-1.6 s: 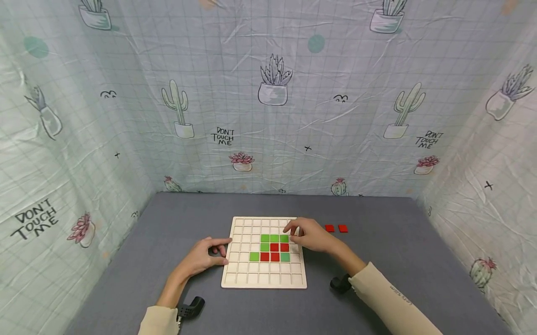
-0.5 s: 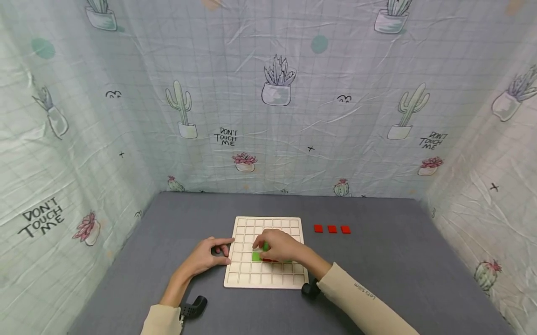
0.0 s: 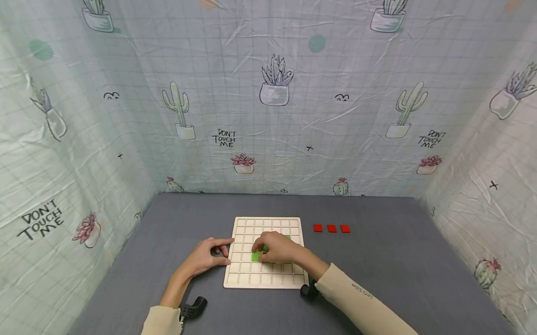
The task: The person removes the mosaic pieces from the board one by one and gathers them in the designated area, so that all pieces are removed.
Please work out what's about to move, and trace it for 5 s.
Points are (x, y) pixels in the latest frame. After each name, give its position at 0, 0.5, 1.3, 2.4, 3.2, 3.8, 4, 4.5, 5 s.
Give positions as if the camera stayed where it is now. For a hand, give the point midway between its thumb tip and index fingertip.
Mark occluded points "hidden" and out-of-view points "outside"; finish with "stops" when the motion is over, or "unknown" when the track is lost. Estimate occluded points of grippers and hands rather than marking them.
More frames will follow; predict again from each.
green square mosaic tile: (256, 257) (256, 257) (255, 258) (295, 241) (325, 236) (349, 231) (354, 230) (361, 229) (362, 229)
right hand: (254, 258) (254, 258) (254, 254) (292, 239) (324, 233) (348, 229) (353, 227) (361, 226) (361, 228)

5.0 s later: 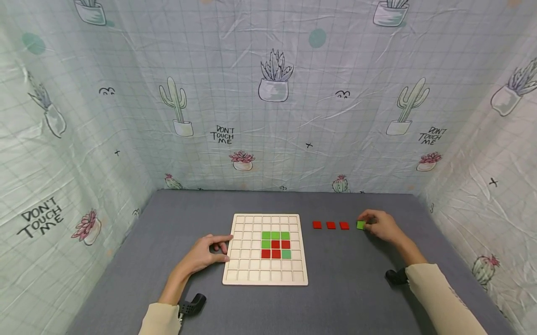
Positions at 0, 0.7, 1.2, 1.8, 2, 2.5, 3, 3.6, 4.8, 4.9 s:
right hand: (360, 224) (358, 227) (357, 227) (357, 227) (357, 226) (343, 222) (312, 220) (278, 226) (264, 236) (264, 236)

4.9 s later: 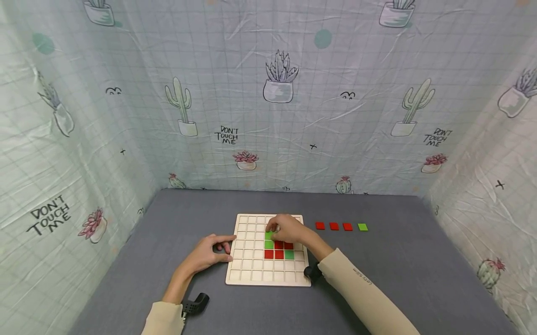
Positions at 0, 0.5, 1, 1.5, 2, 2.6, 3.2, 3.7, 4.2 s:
green square mosaic tile: (269, 235) (270, 235) (269, 236) (271, 233) (291, 231) (317, 234) (323, 237) stops
right hand: (267, 237) (267, 236) (266, 232) (268, 229) (289, 228) (315, 231) (321, 234) stops

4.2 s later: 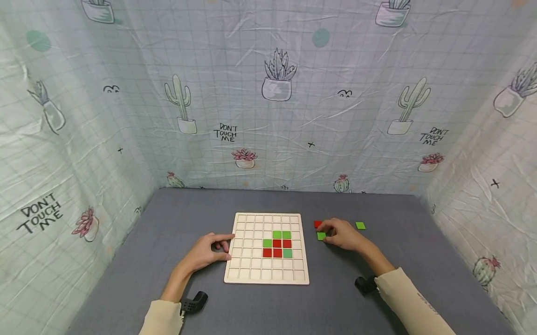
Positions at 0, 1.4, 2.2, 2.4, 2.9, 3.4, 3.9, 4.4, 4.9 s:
green square mosaic tile: (268, 243) (268, 243) (268, 243) (268, 243) (266, 244) (267, 243) (268, 243) (273, 240) (298, 236)
right hand: (319, 238) (302, 232) (265, 244) (264, 245) (264, 246) (265, 244) (265, 241) (271, 236) (296, 232)

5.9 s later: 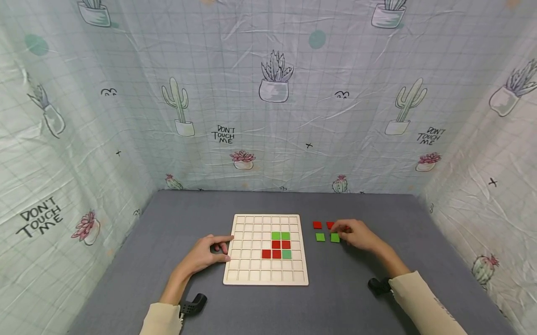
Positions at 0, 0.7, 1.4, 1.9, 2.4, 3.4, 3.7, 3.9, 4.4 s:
right hand: (333, 234) (332, 237) (333, 237) (333, 237) (331, 235) (276, 242) (267, 248) (265, 252) (263, 257)

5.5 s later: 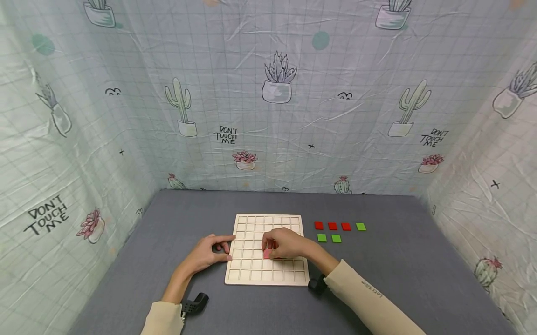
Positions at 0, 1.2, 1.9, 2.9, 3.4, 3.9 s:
red square mosaic tile: (267, 254) (268, 254) (272, 251) (315, 241) (334, 240) (349, 238)
right hand: (265, 256) (266, 252) (269, 248) (313, 238) (335, 236) (347, 235)

